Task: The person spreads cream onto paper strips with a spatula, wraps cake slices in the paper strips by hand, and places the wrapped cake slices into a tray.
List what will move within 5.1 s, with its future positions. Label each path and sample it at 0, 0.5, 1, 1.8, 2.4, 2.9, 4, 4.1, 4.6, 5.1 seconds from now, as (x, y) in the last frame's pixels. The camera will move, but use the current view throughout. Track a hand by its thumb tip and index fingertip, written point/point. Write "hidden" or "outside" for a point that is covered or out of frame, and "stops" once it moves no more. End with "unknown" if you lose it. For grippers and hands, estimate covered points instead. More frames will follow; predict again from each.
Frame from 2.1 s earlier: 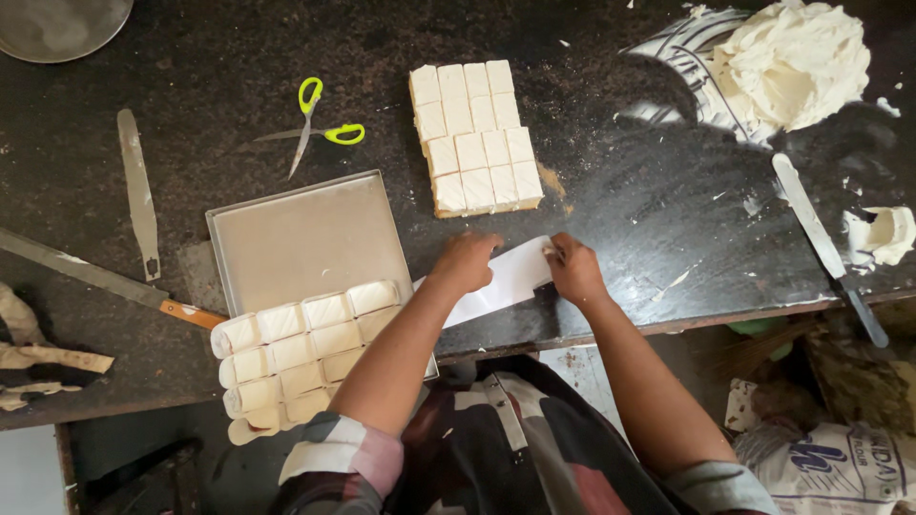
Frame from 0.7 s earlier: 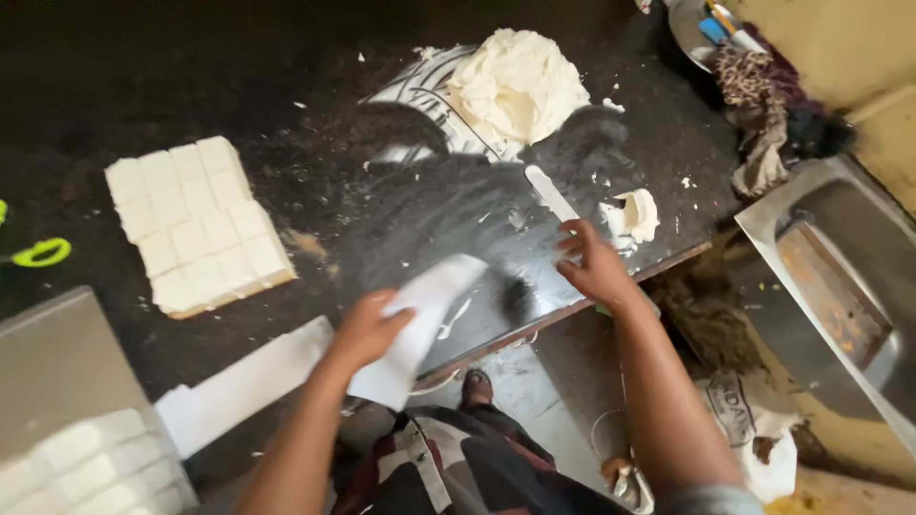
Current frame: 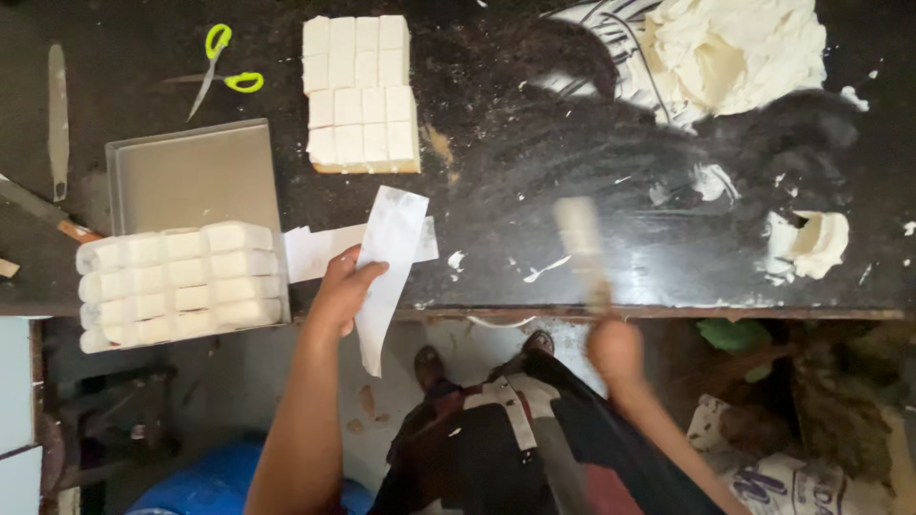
white paper strip: (386, 272) (369, 280) (545, 270) (647, 243) (661, 228) (636, 229) (569, 224) (570, 224) (570, 228) (581, 214)
dark-handled icing spatula: (591, 272) (692, 311) (893, 320) (833, 298) (855, 336) (718, 304) (544, 297) (539, 297) (574, 277) (723, 212)
left hand: (380, 262)/(374, 246) (374, 268)/(380, 258) (519, 251)/(523, 241) (624, 234)/(628, 202) (616, 251)/(615, 232) (596, 257)/(604, 236) (503, 280)/(510, 268) (503, 281)/(512, 269) (506, 284)/(507, 274) (489, 254)/(480, 235)
right hand: (600, 326)/(607, 298) (672, 327)/(688, 324) (857, 341)/(897, 325) (843, 337)/(828, 297) (842, 389)/(848, 361) (727, 357)/(714, 327) (547, 341)/(552, 309) (543, 342)/(548, 310) (576, 314)/(582, 288) (709, 239)/(718, 221)

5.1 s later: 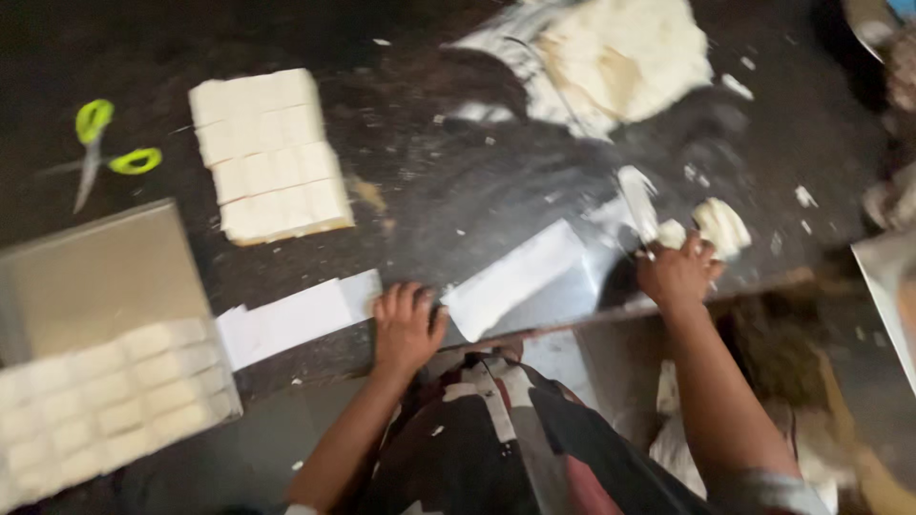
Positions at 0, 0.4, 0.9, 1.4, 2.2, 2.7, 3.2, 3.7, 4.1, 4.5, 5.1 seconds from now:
white paper strip: (514, 279) (514, 279) (514, 279) (514, 279) (514, 279) (508, 288) (492, 295) (479, 306) (428, 339) (244, 413) outside
dark-handled icing spatula: (651, 236) (677, 276) (677, 276) (677, 276) (677, 276) (677, 276) (677, 276) (677, 276) (677, 276) hidden hidden
frosted cake slice: (329, 202) (329, 202) (414, 188) (601, 236) (573, 249) (546, 260) (513, 280) (489, 297) (448, 322) (320, 361) outside
left hand: (442, 312)/(429, 292) (453, 322)/(445, 301) (451, 304)/(445, 283) (456, 303)/(456, 286) (457, 307)/(459, 289) (456, 308)/(458, 289) (455, 307)/(456, 288) (454, 308)/(452, 299) (374, 307)/(370, 293) (313, 383)/(274, 356) outside
right hand: (644, 258)/(648, 239) (384, 238)/(394, 161) (418, 208)/(451, 144) (596, 249)/(642, 201) (572, 260)/(605, 237) (547, 274)/(567, 263) (505, 307)/(540, 263) (486, 322)/(513, 281) (444, 359)/(458, 304) (334, 391)/(302, 318) (144, 284)/(101, 222)

